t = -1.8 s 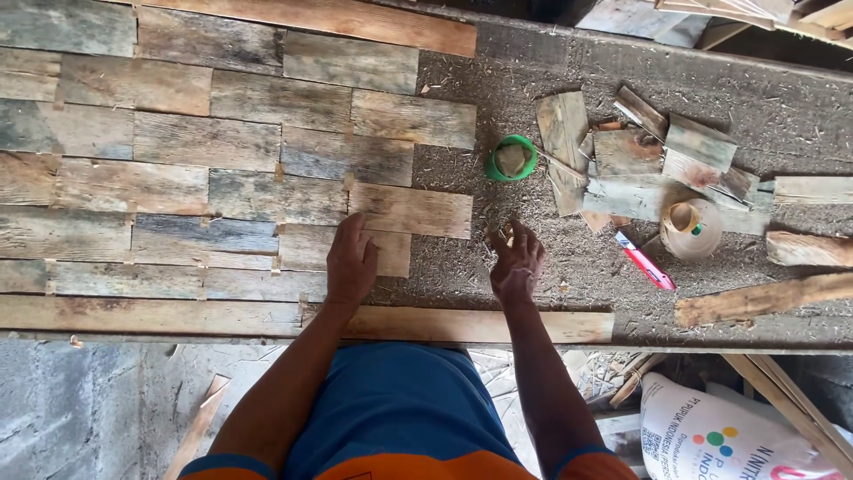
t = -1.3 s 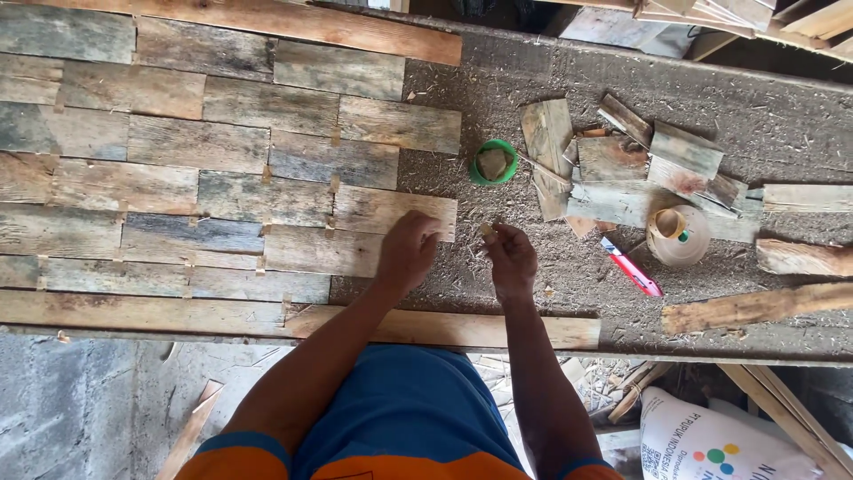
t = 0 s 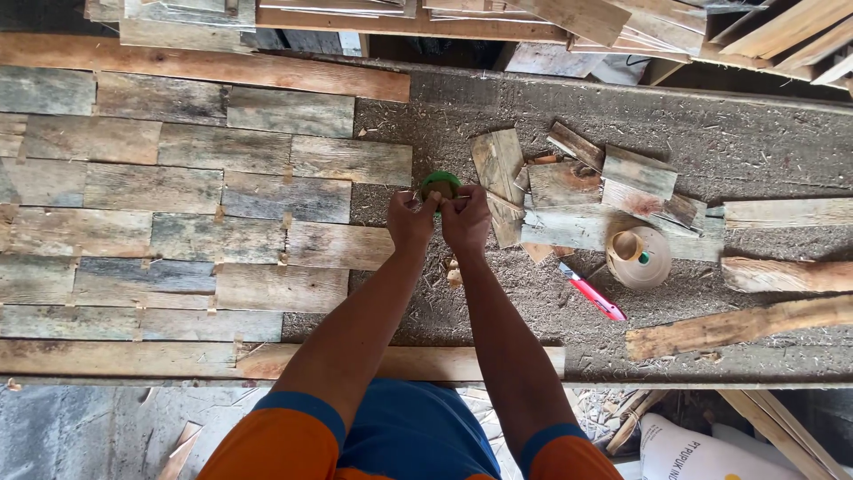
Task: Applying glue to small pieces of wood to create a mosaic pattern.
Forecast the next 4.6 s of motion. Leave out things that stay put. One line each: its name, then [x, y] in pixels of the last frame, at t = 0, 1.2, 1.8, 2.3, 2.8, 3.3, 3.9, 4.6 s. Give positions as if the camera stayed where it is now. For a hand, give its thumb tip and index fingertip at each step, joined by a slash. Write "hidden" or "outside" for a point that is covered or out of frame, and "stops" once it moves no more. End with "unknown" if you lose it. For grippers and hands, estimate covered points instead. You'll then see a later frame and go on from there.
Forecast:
small brown paper tape strip: [439, 200] [444, 199] [435, 197] [410, 220] [310, 248] [244, 200] stops
left hand: [439, 195]/[413, 197] [434, 197]/[425, 189] [426, 198]/[414, 194] [396, 224]/[387, 217] [283, 258]/[271, 252] [200, 250]/[188, 235] [201, 234]/[184, 209] [215, 227]/[198, 198]
right hand: [444, 201]/[461, 191] [459, 198]/[463, 181] [457, 230]/[441, 185] [403, 225]/[406, 219] [287, 248]/[293, 246] [211, 198]/[213, 197] [205, 183]/[212, 180] [197, 181]/[204, 176]

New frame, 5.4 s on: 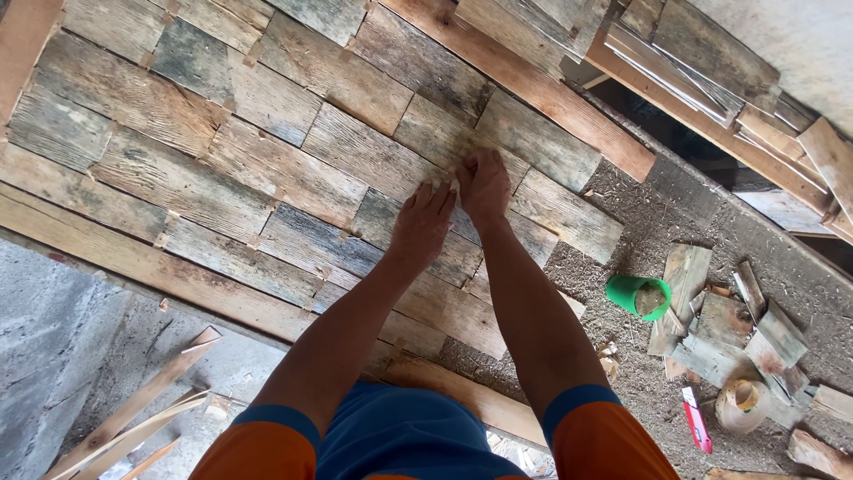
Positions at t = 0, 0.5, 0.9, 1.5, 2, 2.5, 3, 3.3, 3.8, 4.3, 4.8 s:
small brown paper tape strip: hidden hidden hidden hidden hidden [634, 383] [638, 381] [634, 377] [629, 370] [621, 359] [629, 361]
left hand: [452, 228]/[451, 190] [432, 219]/[444, 183] [428, 257]/[431, 235] [477, 341]/[480, 331] [525, 372]/[527, 362] [601, 395]/[604, 382] [634, 375]/[629, 370] [622, 360]/[619, 355] [631, 367]/[629, 364] [623, 355]/[621, 351] [631, 357]/[629, 354]
right hand: [454, 166]/[470, 167] [457, 182]/[471, 163] [473, 265]/[471, 262] [605, 387]/[612, 378] [626, 391]/[624, 372] [645, 388]/[646, 384] [660, 395]/[654, 383] [673, 407]/[674, 393] [647, 386]/[649, 377] [646, 394]/[645, 384] [668, 397]/[651, 385]

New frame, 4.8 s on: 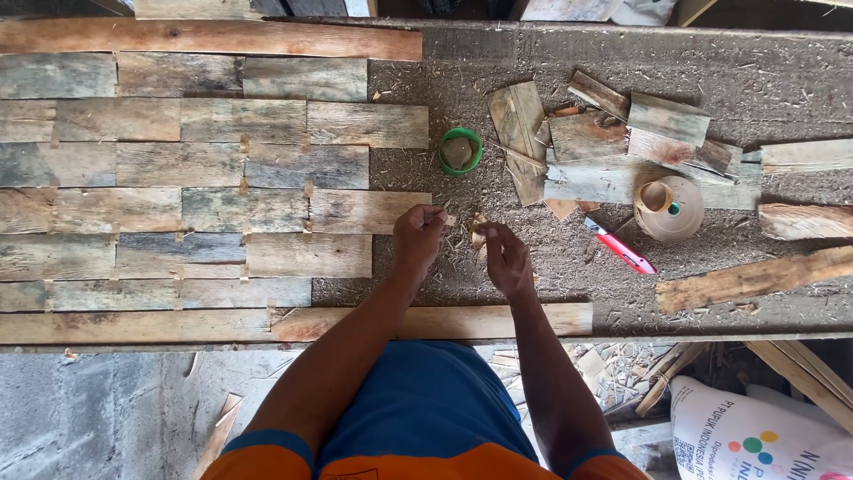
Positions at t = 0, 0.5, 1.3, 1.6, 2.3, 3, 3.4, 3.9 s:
small brown paper tape strip: [448, 219] [456, 184] [451, 158] [452, 161] [453, 159] [451, 164] [443, 162] [434, 184]
left hand: [444, 214]/[445, 212] [453, 180]/[452, 179] [449, 154]/[445, 155] [453, 157]/[428, 156] [436, 150]/[421, 152] [450, 162]/[439, 154] [444, 158]/[429, 155] [423, 179]/[420, 171]
right hand: [491, 229]/[478, 229] [465, 193]/[465, 190] [456, 157]/[461, 156] [457, 161]/[473, 156] [464, 161]/[480, 150] [477, 160]/[479, 147] [466, 195]/[445, 153] [436, 185]/[442, 175]

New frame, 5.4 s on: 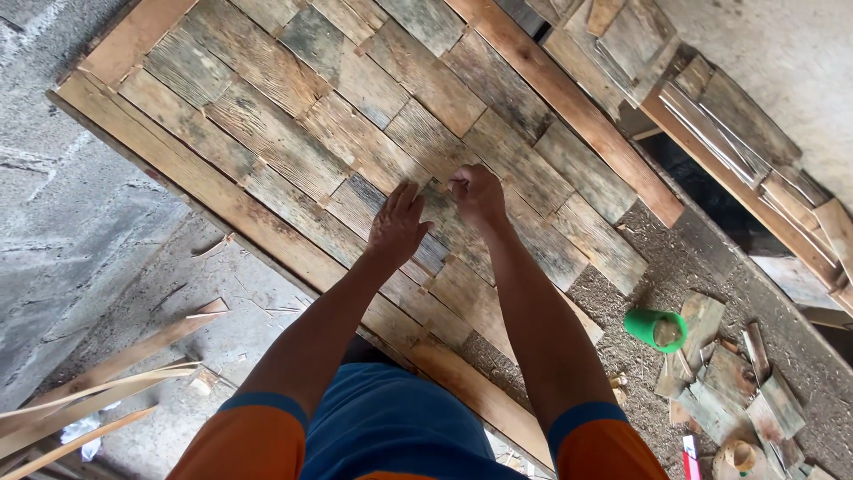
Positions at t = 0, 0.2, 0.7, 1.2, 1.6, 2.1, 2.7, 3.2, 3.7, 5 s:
small brown paper tape strip: [440, 187] [431, 181] [431, 178] [435, 178] [432, 178] [443, 169] stops
left hand: [431, 225]/[420, 196] [430, 219]/[419, 188] [431, 216]/[431, 188] [431, 220]/[428, 187] [426, 213]/[425, 182] [410, 202]/[413, 162] [442, 290]/[445, 278] [481, 318]/[485, 308] [510, 348]/[516, 339] [693, 370]/[681, 365]
right hand: [455, 181]/[454, 179] [443, 173]/[443, 171] [438, 167]/[444, 165] [441, 161]/[450, 162] [440, 159]/[449, 162] [441, 184]/[454, 160] [544, 360]/[545, 354] [632, 428]/[639, 414] [628, 434]/[634, 423] [689, 381]/[694, 377]

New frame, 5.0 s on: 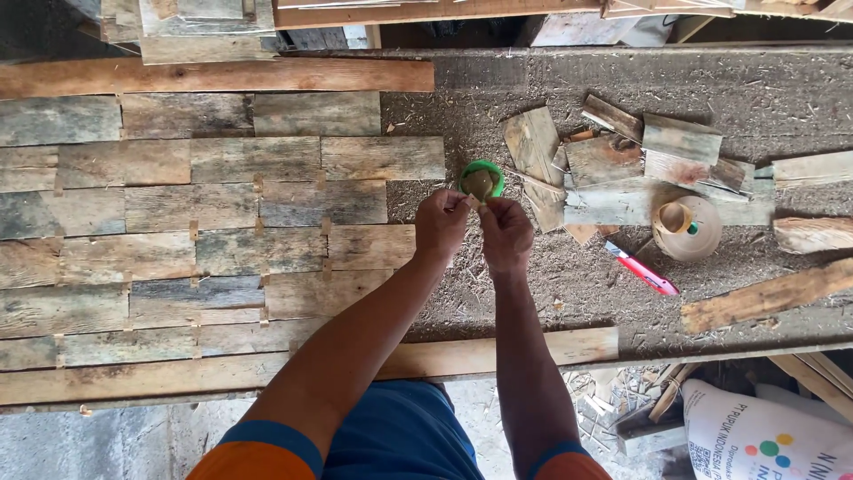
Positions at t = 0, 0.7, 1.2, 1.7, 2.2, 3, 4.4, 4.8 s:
small brown paper tape strip: [475, 201] [474, 189] [482, 192] [480, 188] [473, 191] [455, 194] [148, 258] [145, 256]
left hand: [472, 197]/[468, 201] [475, 183]/[456, 179] [471, 177]/[452, 176] [475, 182]/[467, 166] [468, 186]/[457, 179] [450, 189]/[437, 182] [107, 304]/[99, 297] [118, 300]/[107, 289]
right hand: [482, 207]/[485, 200] [480, 188]/[498, 185] [492, 192]/[512, 187] [488, 184]/[503, 168] [498, 184]/[506, 162] [494, 209]/[488, 175] [99, 262]/[108, 257] [110, 251]/[120, 246]

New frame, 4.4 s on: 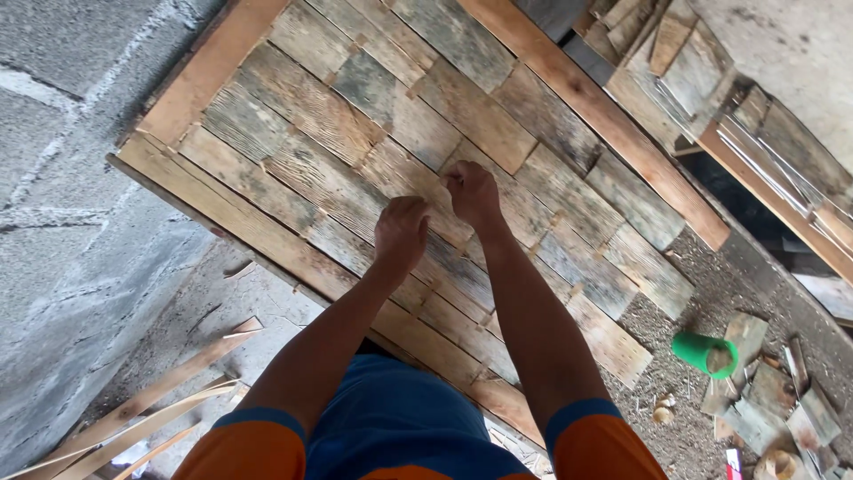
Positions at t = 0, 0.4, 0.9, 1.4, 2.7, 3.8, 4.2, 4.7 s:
small brown paper tape strip: [441, 184] [436, 178] [445, 181] [442, 180] [436, 157] stops
small brown paper tape strip: hidden hidden hidden hidden hidden hidden [728, 451] [744, 413]
left hand: [425, 217]/[426, 207] [429, 218]/[429, 201] [440, 219]/[438, 186] [440, 221]/[432, 184] [454, 275]/[448, 274] [617, 392]/[613, 386] [707, 444]/[704, 421] [754, 414]/[747, 408]
right hand: [444, 177]/[450, 177] [441, 165]/[448, 167] [445, 167]/[453, 168] [448, 160]/[457, 161] [587, 369]/[616, 355] [706, 455]/[719, 455] [725, 455]/[731, 454] [742, 420]/[740, 417]

